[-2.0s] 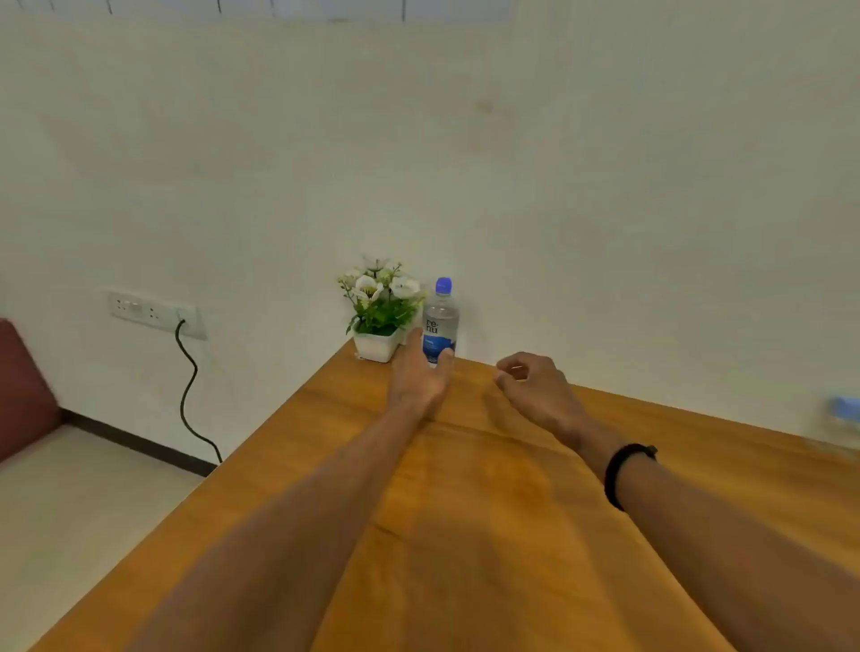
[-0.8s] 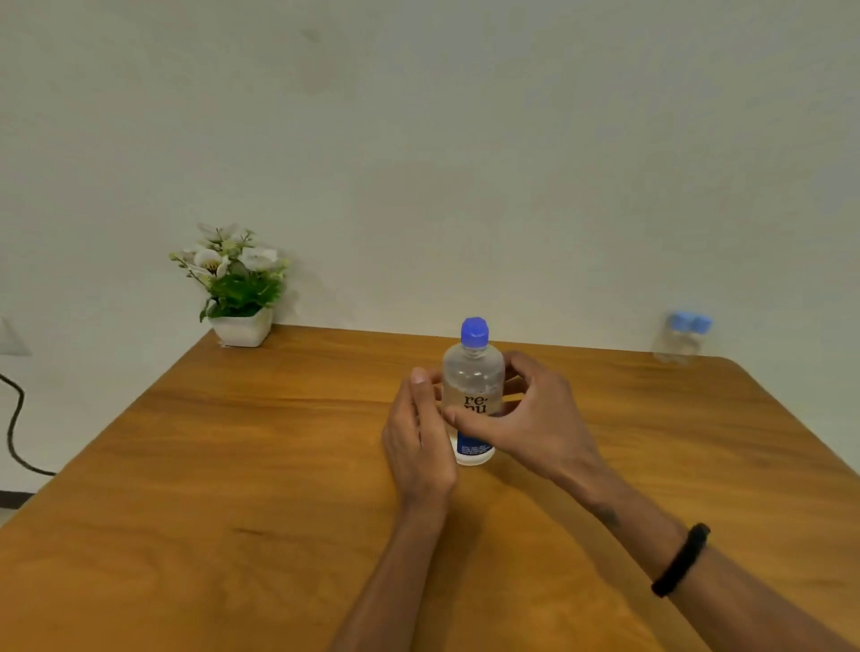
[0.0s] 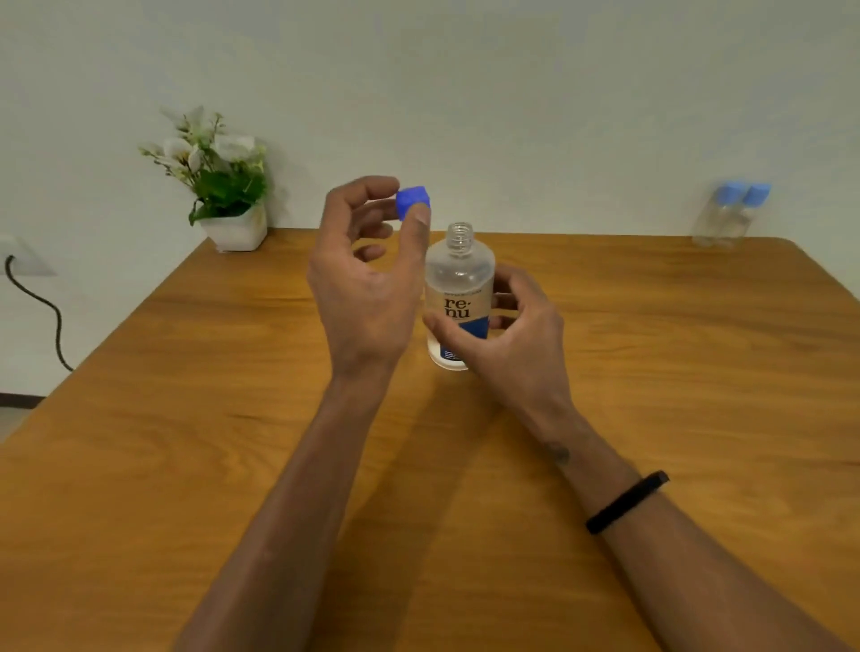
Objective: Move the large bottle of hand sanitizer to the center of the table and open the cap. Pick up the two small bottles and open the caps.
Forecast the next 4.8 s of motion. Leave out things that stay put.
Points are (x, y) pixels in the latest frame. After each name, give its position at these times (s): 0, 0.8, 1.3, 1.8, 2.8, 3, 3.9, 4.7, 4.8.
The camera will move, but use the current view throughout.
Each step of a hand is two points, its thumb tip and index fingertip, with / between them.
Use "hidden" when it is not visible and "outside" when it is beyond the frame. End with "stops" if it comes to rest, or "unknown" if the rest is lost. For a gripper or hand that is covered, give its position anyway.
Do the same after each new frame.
dark blue bottle cap: (413, 203) (386, 317) (388, 320) stops
small clear bottle: (714, 223) (714, 223) (714, 223) (714, 223) (632, 347) (593, 380) (598, 341) (622, 328) (634, 319)
small clear bottle: (738, 226) (738, 226) (738, 226) (717, 266) (662, 374) (639, 412) (634, 375) (655, 381) (659, 376)
small light blue cap: (728, 194) (728, 194) (728, 194) (728, 194) (655, 299) (608, 330) (597, 312) (593, 349) (588, 361)
small light blue cap: (757, 195) (757, 195) (757, 195) (757, 195) (675, 328) (638, 354) (633, 342) (669, 335) (680, 329)
left hand: (415, 205)/(392, 191) (411, 299)/(390, 303) (401, 185)/(418, 266) (677, 399)/(619, 437) (573, 323)/(567, 316) (556, 318)/(577, 332) (564, 318)/(545, 293) (600, 328)/(575, 281) (588, 340)/(573, 297)
right hand: (431, 314)/(478, 260) (431, 310)/(480, 257) (550, 250)/(509, 272) (677, 212)/(774, 184) (609, 315)/(603, 322) (586, 351)/(565, 347) (582, 342)/(590, 327) (605, 336)/(616, 312) (616, 328)/(627, 309)

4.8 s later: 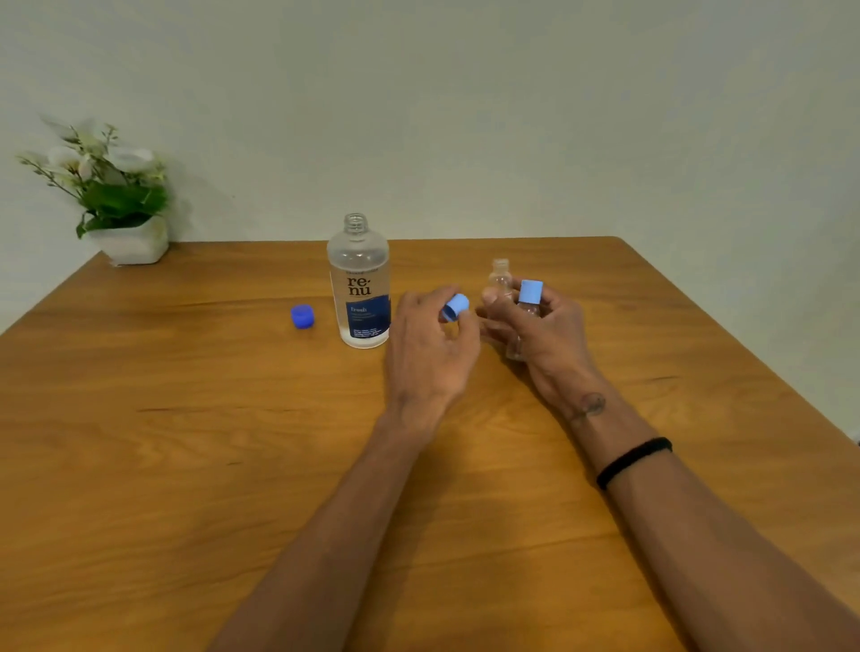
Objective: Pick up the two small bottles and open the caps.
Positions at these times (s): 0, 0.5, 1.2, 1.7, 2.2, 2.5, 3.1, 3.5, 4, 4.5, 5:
small clear bottle: (499, 288) (491, 291) (479, 302) (480, 307) (481, 311) stops
small clear bottle: (521, 329) (520, 330) (511, 323) (543, 307) (520, 323) (524, 287) (512, 301) (537, 294) (532, 306) (538, 281) (537, 293)
small light blue cap: (456, 307) (444, 331) stops
small light blue cap: (531, 292) (523, 294) (507, 296) (545, 273) (515, 298) (484, 275) (471, 295) (486, 291) (481, 321) (432, 315) (426, 337)
left hand: (465, 305)/(452, 275) (458, 327)/(447, 309) (462, 306)/(456, 284) (480, 287)/(480, 278) (503, 290)/(515, 271) (478, 276)/(475, 252) (468, 274)/(463, 290) (484, 301)/(478, 258) (463, 304)/(484, 292) (438, 309)/(418, 289) (439, 337)/(417, 311)
right hand: (486, 295)/(495, 283) (485, 287)/(492, 287) (470, 306)/(482, 297) (504, 293)/(517, 255) (491, 312)/(490, 255) (506, 277)/(487, 281) (488, 307)/(473, 296) (502, 291)/(500, 296) (498, 301)/(516, 325) (526, 276)/(524, 274) (529, 280)/(538, 271)

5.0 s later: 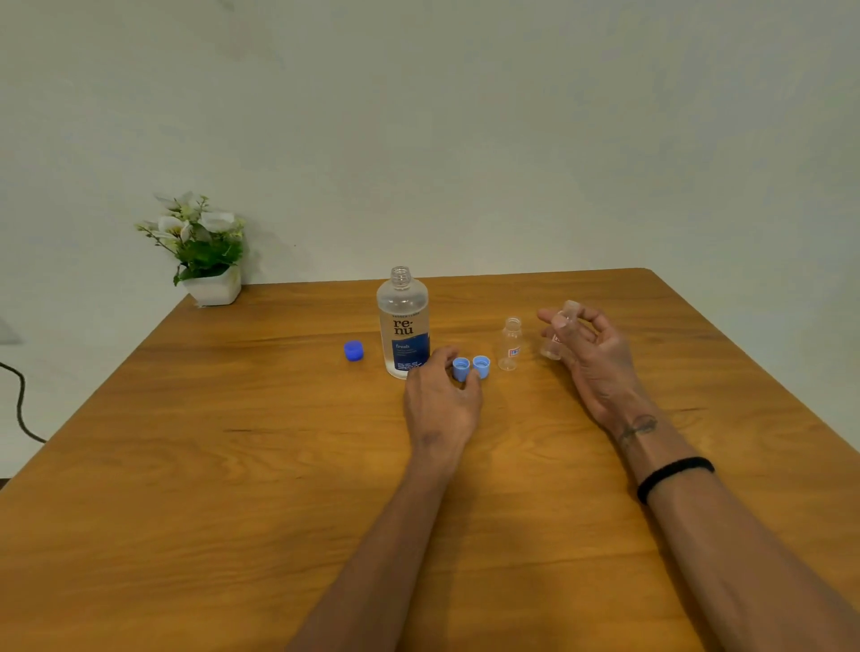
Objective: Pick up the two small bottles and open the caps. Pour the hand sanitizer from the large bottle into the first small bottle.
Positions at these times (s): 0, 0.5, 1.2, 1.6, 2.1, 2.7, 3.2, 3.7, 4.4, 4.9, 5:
large clear bottle with blue label: (404, 325) (404, 325) (404, 325) (405, 328) (433, 399) (636, 554) (637, 564) (576, 544) (544, 539) stops
small clear bottle: (560, 331) (530, 415) (343, 472) (338, 457) (339, 481) (497, 572) (488, 582) (445, 569) (431, 564) (437, 567) (438, 567)
left hand: (473, 369)/(453, 345) (479, 459)/(438, 404) (365, 477)/(339, 448) (352, 463)/(335, 445) (360, 481)/(328, 464) (516, 593)/(475, 532) (521, 604)/(483, 531) (469, 580)/(440, 513) (455, 584)/(422, 506) stops
right hand: (553, 318)/(562, 309) (508, 408)/(536, 388) (373, 339)/(438, 315) (363, 324)/(412, 302) (387, 411)/(428, 357) (575, 597)/(591, 482) (582, 622)/(597, 491) (536, 603)/(548, 477) (509, 604)/(519, 479) (507, 605)/(517, 475) (506, 603)/(515, 470)

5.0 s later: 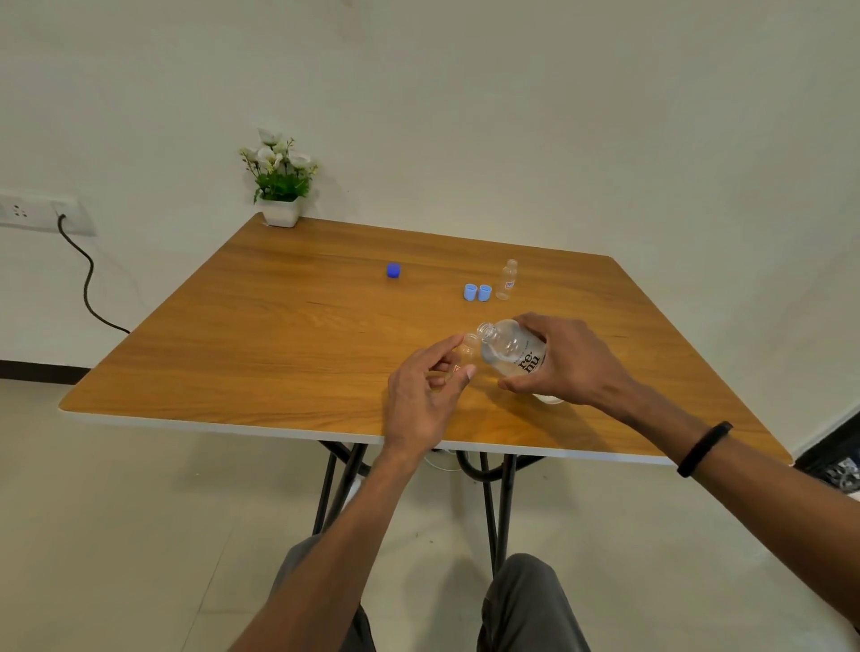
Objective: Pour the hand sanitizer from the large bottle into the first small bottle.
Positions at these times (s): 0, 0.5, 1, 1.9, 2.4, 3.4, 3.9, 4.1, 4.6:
large clear bottle with blue label: (519, 355) (514, 259) (524, 267) (523, 275) stops
small clear bottle: (462, 358) (454, 263) (475, 270) (480, 275) (480, 279) (481, 283) stops
left hand: (473, 363)/(456, 329) (460, 267)/(452, 242) (481, 274)/(471, 253) (489, 277)/(479, 255) (488, 283)/(478, 261) (488, 286)/(476, 267) stops
right hand: (496, 380)/(508, 324) (488, 270)/(506, 231) (498, 269)/(533, 239) (504, 286)/(528, 246) (507, 291)/(527, 248) (511, 296)/(526, 250) stops

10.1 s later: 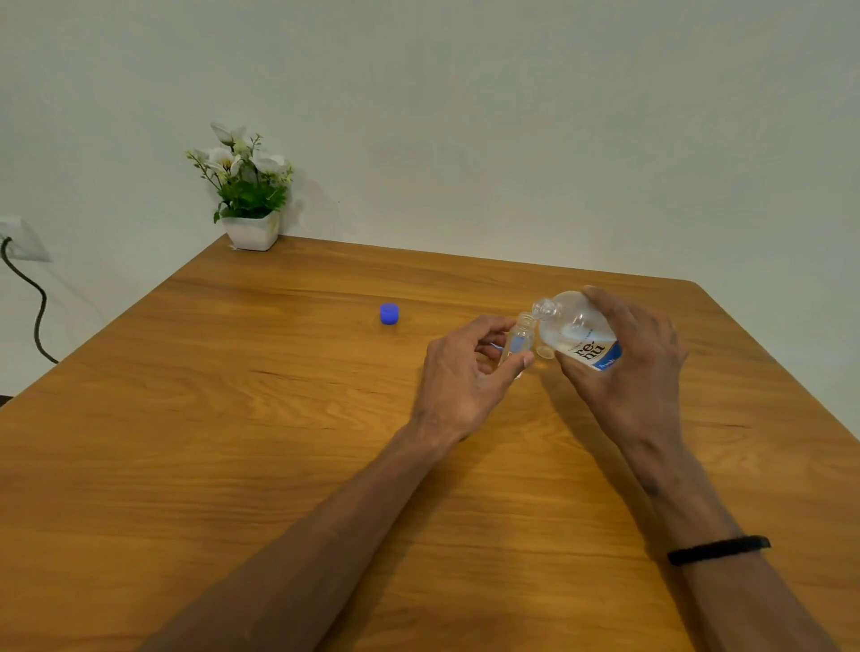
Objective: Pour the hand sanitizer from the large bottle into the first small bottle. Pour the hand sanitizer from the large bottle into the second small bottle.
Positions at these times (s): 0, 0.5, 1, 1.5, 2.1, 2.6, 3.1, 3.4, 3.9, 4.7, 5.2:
large clear bottle with blue label: (582, 333) (617, 335) (640, 334) (640, 330) (631, 327) (594, 330) (577, 334) stops
small clear bottle: (546, 348) (546, 348) (546, 348) (546, 348) (565, 327) (511, 345) (510, 355) stops
small clear bottle: (517, 344) (461, 330) stops
left hand: (529, 348)/(512, 313) (470, 333)/(451, 303) (480, 328)/(447, 291) (577, 326)/(557, 298) (595, 324)/(560, 298) (535, 341)/(515, 318) (531, 352)/(503, 327) (531, 352)/(502, 330) (530, 351)/(499, 325) stops
right hand: (558, 357)/(592, 294) (576, 330)/(629, 291) (605, 318)/(654, 301) (600, 321)/(664, 294) (592, 323)/(652, 293) (567, 341)/(610, 292) (564, 355)/(590, 296) (564, 360)/(582, 297) (565, 362)/(580, 296) stops

